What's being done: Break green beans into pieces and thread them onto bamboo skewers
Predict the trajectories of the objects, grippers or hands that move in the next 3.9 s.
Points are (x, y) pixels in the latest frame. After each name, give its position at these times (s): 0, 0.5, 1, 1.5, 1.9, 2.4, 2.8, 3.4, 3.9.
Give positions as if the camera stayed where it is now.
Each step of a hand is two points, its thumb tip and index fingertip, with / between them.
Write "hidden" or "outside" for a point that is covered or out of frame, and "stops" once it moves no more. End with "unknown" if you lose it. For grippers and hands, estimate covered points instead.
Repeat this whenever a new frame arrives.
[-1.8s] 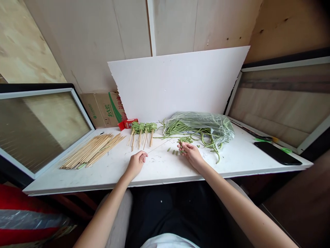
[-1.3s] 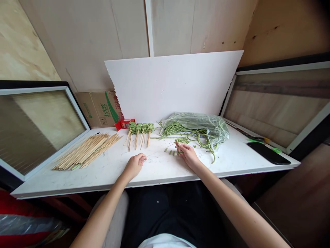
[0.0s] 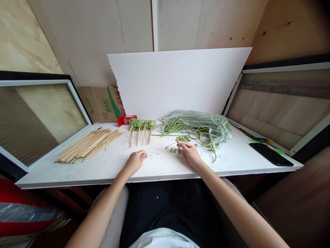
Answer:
curved green bean piece: (178, 143) (177, 144) (174, 144) (166, 147) (165, 150) (165, 150) (165, 150) (163, 146) (160, 145)
left hand: (144, 155)/(147, 158) (144, 156)/(147, 158) (143, 157)/(147, 160) (146, 157)/(149, 161) (151, 158)/(152, 163) (152, 158)/(152, 163) (151, 158)/(151, 163) (150, 154)/(152, 158) (148, 153)/(151, 155)
right hand: (179, 142)/(177, 143) (177, 143)/(176, 145) (174, 145)/(172, 148) (167, 149)/(167, 152) (165, 151)/(165, 154) (165, 152)/(166, 154) (166, 152)/(166, 153) (194, 144)/(192, 145) (174, 145)/(171, 145)

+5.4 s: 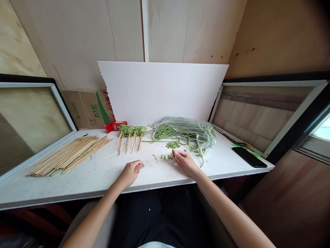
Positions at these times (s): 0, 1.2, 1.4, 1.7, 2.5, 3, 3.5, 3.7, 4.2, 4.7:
bamboo skewer: (153, 160) (154, 160) (154, 160) (154, 160) (154, 161) (154, 163) (154, 163) (152, 157) (149, 155) (151, 156)
curved green bean piece: (155, 158) (155, 159) (155, 159) (155, 159) (154, 160) (156, 161) (156, 160) (154, 156) (150, 152) (153, 153)
green bean piece: (173, 153) (172, 154) (172, 154) (170, 155) (170, 157) (162, 160) (158, 161) (156, 155) (152, 152) (155, 153)
right hand: (176, 152)/(172, 156) (173, 154)/(171, 155) (172, 154)/(171, 154) (171, 154)/(171, 157) (170, 155)/(170, 159) (161, 159)/(163, 163) (158, 162)/(159, 164) (165, 157)/(164, 157) (164, 153)/(159, 153) (161, 155)/(161, 159)

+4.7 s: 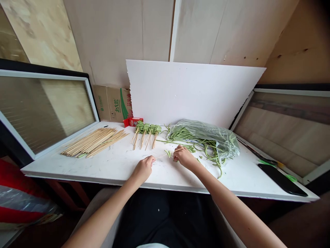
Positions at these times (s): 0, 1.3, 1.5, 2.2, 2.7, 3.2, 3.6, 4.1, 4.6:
curved green bean piece: (167, 154) (170, 159) (169, 159) (170, 159) (170, 159) (169, 158) (169, 158) (170, 159) (171, 160)
green bean piece: (169, 154) (172, 159) stops
green bean piece: (175, 158) (188, 157) (188, 157) (188, 157) (188, 157) (187, 158) (187, 158) (186, 158) (175, 161)
right hand: (175, 157)/(174, 161) (190, 156)/(188, 156) (190, 156)/(188, 156) (190, 155)/(188, 156) (189, 156)/(187, 156) (189, 156)/(187, 156) (189, 156)/(187, 156) (188, 156)/(185, 157) (176, 159)/(175, 163)

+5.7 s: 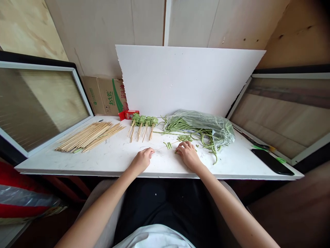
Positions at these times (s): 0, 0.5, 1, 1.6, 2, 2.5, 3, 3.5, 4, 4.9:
green bean piece: (170, 145) (172, 147) (171, 148) (171, 148) (171, 149) (170, 149) (170, 150) (170, 150) (172, 151) (169, 145)
green bean piece: (177, 150) (187, 145) (186, 145) (185, 146) (185, 146) (184, 146) (183, 146) (183, 147) (174, 151) (171, 144)
right hand: (178, 150)/(176, 151) (189, 142)/(185, 144) (188, 143)/(185, 145) (187, 144)/(184, 145) (187, 144)/(184, 146) (185, 144)/(183, 147) (184, 145)/(183, 149) (184, 145)/(183, 149) (176, 150)/(175, 153) (179, 150)/(180, 150)

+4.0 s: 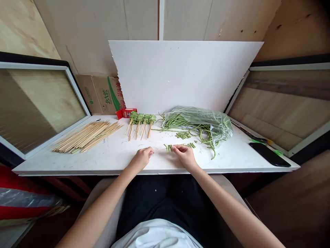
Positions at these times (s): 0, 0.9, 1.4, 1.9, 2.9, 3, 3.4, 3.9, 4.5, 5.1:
green bean piece: (170, 148) (167, 142) (168, 142) (169, 143) (169, 145) stops
green bean piece: (172, 147) (169, 141) (170, 142) (170, 142) (171, 144) stops
green bean piece: hidden hidden (178, 146) (185, 141) stops
right hand: (174, 146)/(174, 149) (178, 146)/(178, 147) (179, 146)/(177, 146) (184, 140)/(183, 142) stops

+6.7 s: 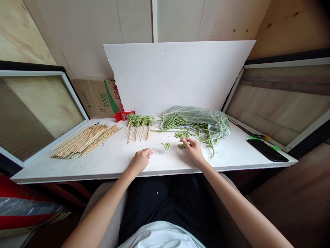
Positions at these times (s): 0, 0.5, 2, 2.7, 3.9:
green bean piece: (182, 141) (182, 141) (174, 146) (170, 142) (171, 143)
green bean piece: hidden hidden hidden (180, 145) (184, 139)
right hand: (183, 139)/(180, 140) (183, 139)/(181, 141) (173, 146)/(174, 149) (184, 143)/(177, 143) (184, 140)/(183, 140)

